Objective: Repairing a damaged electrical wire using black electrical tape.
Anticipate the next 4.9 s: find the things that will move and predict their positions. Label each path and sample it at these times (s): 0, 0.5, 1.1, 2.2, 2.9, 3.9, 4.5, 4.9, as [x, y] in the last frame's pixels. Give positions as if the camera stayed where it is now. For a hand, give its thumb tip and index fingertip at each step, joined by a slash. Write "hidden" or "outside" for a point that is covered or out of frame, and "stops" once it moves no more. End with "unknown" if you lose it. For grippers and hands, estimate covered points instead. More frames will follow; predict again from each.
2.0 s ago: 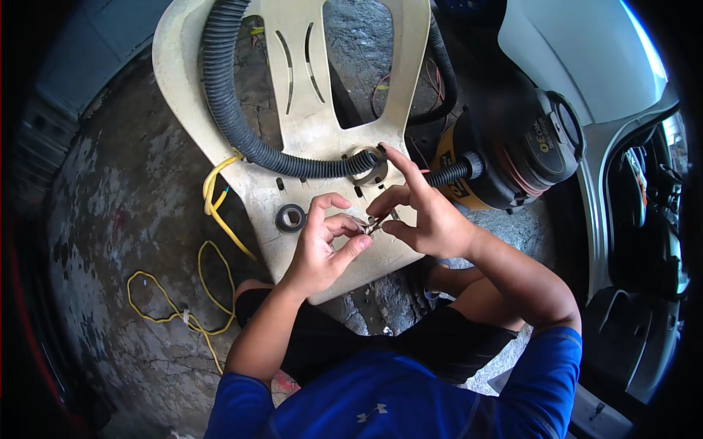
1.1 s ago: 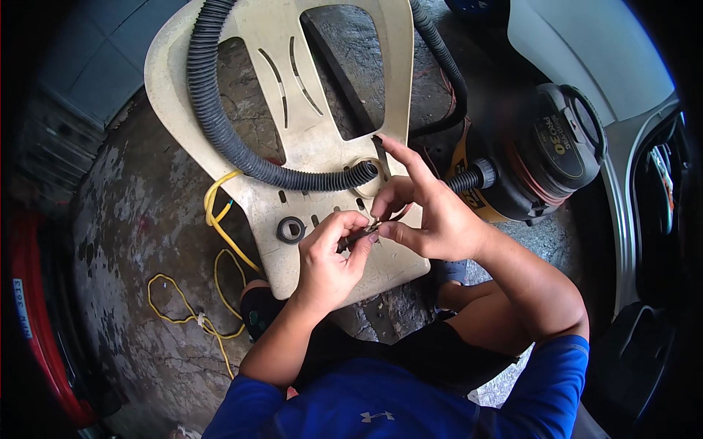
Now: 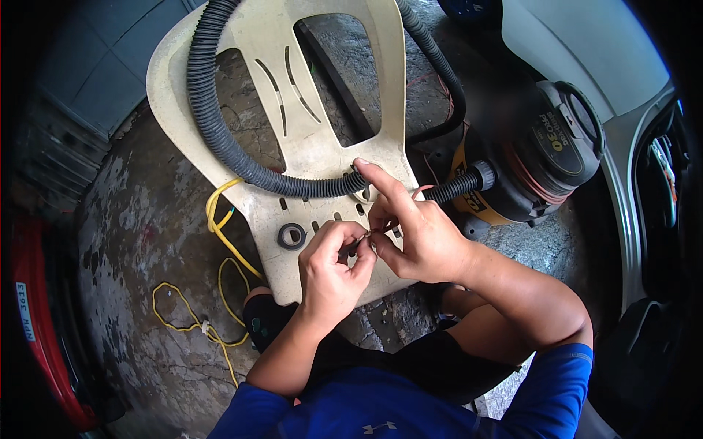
orange power cord with black plug: [370, 233] [370, 237] [361, 244] [367, 237] [374, 237] [374, 229] [371, 231] [376, 241]
strip of black electrical tape: [361, 180] [355, 176] [337, 183] [347, 178] [362, 182] [359, 182] [377, 184] [386, 215]
left hand: [362, 241]/[361, 236] [363, 249]/[361, 242] [359, 250]/[354, 244] [356, 240]/[356, 242] [365, 243]/[362, 245] [360, 250]/[360, 232] [354, 237]/[351, 235] [360, 255]/[364, 256]
right hand: [384, 240]/[365, 160] [385, 242]/[364, 159] [376, 248]/[350, 170] [370, 242]/[353, 165] [380, 246]/[364, 163] [385, 235]/[358, 166] [380, 224]/[372, 189] [386, 218]/[377, 213]

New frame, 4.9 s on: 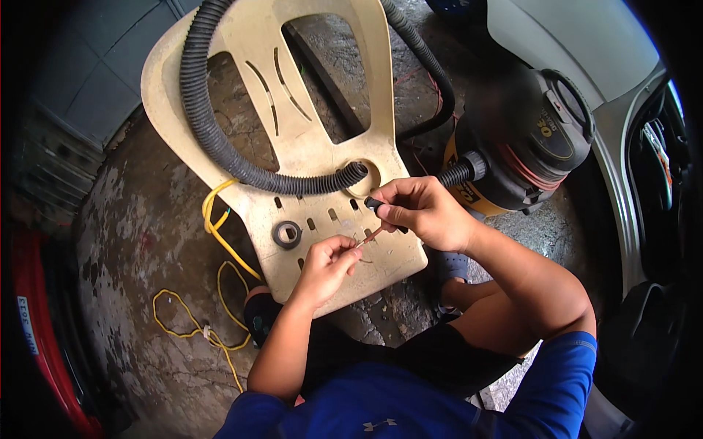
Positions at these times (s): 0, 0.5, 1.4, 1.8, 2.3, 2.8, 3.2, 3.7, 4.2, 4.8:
orange power cord with black plug: [371, 236] [376, 225] [378, 226] [386, 235] [369, 233] [385, 229] [385, 231] [383, 234] stops
strip of black electrical tape: [379, 209] [370, 243] [392, 233] [395, 235] [369, 238] [378, 246] [377, 245] [374, 245] stops
left hand: [356, 250]/[360, 251] [363, 248]/[362, 238] [370, 229]/[362, 226] [386, 248]/[378, 248] [369, 251]/[375, 248] [374, 257]/[380, 248] [374, 254]/[379, 245] [368, 244]/[374, 250] [372, 256]/[368, 246] [367, 252]/[367, 256]
right hand: [379, 211]/[370, 207] [376, 245]/[372, 243] [379, 237]/[390, 236] [384, 225]/[382, 225] [368, 238]/[370, 242] [379, 249]/[380, 250] [380, 248]/[385, 251] [378, 248]/[385, 252] [373, 249]/[376, 253] [375, 256]/[376, 254]

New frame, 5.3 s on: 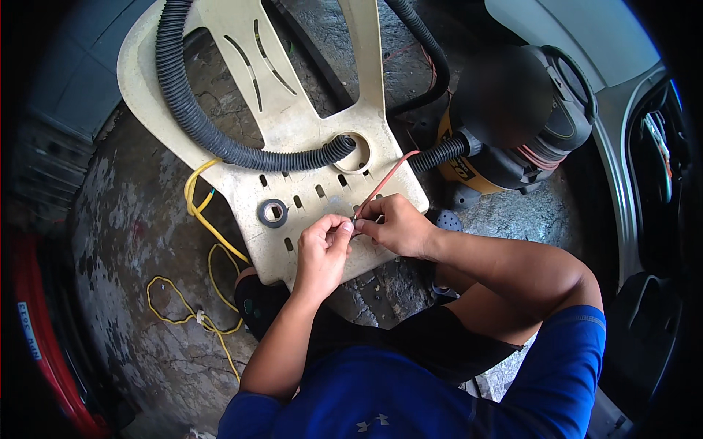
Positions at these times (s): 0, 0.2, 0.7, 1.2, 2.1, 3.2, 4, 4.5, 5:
strip of black electrical tape: [354, 223] [352, 223] [348, 220] [343, 225] [348, 213] [357, 203] [363, 198] [377, 200] [379, 204]
left hand: [350, 224]/[351, 227] [350, 223]/[353, 226] [351, 223]/[346, 215] [353, 227]/[330, 210] [345, 232]/[328, 211] [349, 236]/[355, 231] [351, 233]/[363, 226] [356, 210]/[365, 215] [350, 213]/[366, 220]
right hand: [359, 226]/[360, 226] [356, 228]/[356, 228] [356, 226]/[364, 212] [362, 217]/[354, 210] [355, 223]/[351, 210] [355, 214]/[357, 197] [357, 211]/[361, 196] [370, 213]/[376, 202] [372, 219]/[373, 204]

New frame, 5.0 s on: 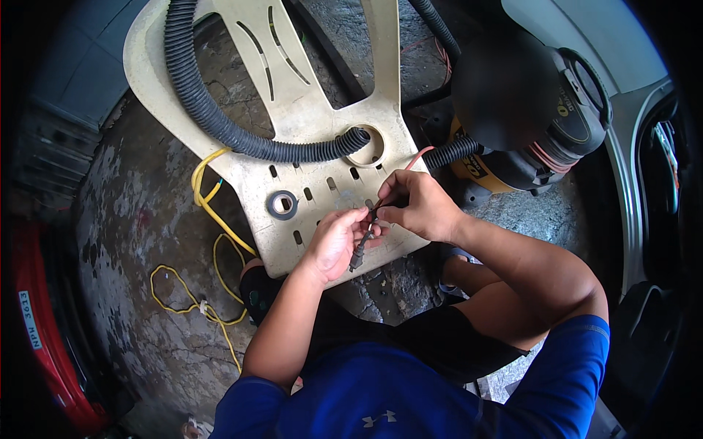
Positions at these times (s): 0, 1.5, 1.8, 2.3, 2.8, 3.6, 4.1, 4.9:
strip of black electrical tape: [391, 200] [388, 204] [386, 208] [386, 209] [384, 215] [351, 220] [348, 223] [383, 218]
left hand: [361, 207]/[377, 215] [376, 213]/[381, 213] [380, 215]/[384, 216] [375, 212]/[385, 213] [372, 214]/[376, 213] [378, 219]/[383, 219] [371, 219]/[371, 215] [372, 228]/[365, 211]
right hand: [383, 214]/[385, 199] [390, 212]/[404, 203] [393, 214]/[407, 205] [391, 209]/[408, 204] [388, 212]/[398, 208] [391, 212]/[393, 204] [371, 205]/[376, 216] [386, 202]/[377, 213]

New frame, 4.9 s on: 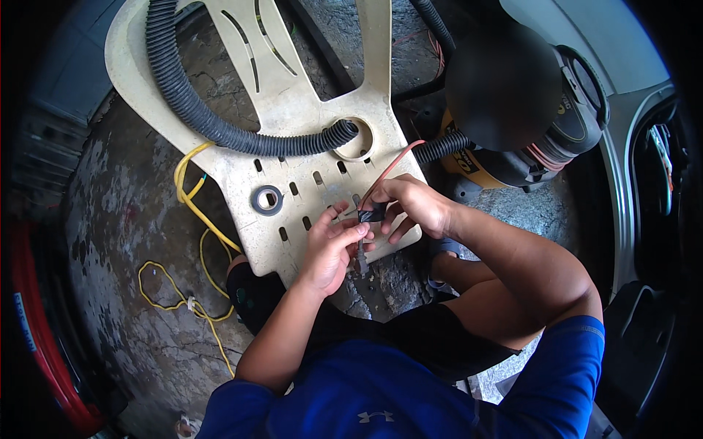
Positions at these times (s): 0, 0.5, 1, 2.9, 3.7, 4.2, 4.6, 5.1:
orange power cord with black plug: [365, 202] [367, 204] [364, 203] [355, 204] [358, 212] [351, 199] [356, 202] [349, 208]
strip of black electrical tape: [372, 214] [368, 216] [370, 212] [344, 217] [354, 228] [367, 223] [372, 224] [343, 219]
left hand: [361, 224]/[354, 206] [358, 214]/[368, 217] [359, 214]/[368, 216] [363, 242]/[355, 230] [351, 217]/[361, 221] [350, 207]/[356, 206] [350, 214]/[356, 211] [344, 225]/[352, 205]
right hand: [376, 197]/[366, 209] [371, 220]/[372, 216] [383, 211]/[379, 208] [352, 215]/[351, 219] [363, 226]/[367, 221] [363, 220]/[367, 227] [364, 220]/[365, 228] [354, 221]/[354, 216]

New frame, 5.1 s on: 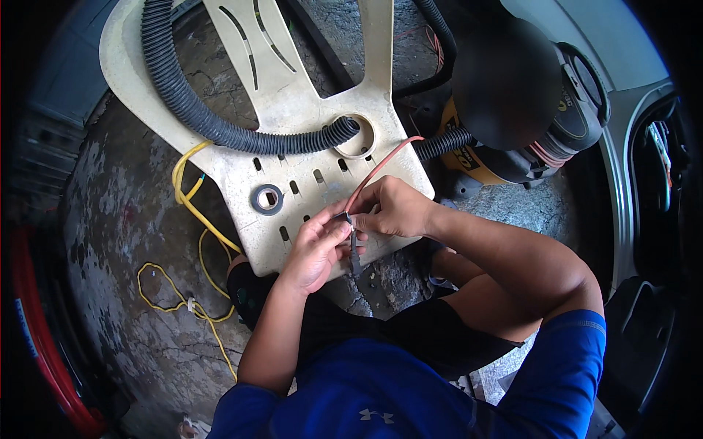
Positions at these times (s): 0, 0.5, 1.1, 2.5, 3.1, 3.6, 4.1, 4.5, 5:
orange power cord with black plug: [349, 206] [340, 206] [341, 206] [339, 198] [335, 209] [333, 205] [335, 204] [336, 206] [342, 213]
strip of black electrical tape: [343, 217] [335, 218] [339, 223] [348, 217] [325, 224] [322, 236] [326, 236] [332, 221] [338, 223]
left hand: [345, 224]/[352, 203] [337, 225]/[326, 229] [329, 241]/[329, 228] [337, 210]/[344, 209] [334, 231]/[338, 208] [331, 239]/[305, 223] [332, 241]/[311, 219] [322, 225]/[330, 220] [340, 222]/[349, 224]
right hand: [355, 219]/[354, 215] [353, 223]/[348, 223] [339, 230]/[342, 231] [360, 219]/[361, 224] [343, 224]/[350, 211] [321, 223]/[331, 232] [325, 226]/[337, 231] [338, 229]/[343, 234] [348, 229]/[362, 237]

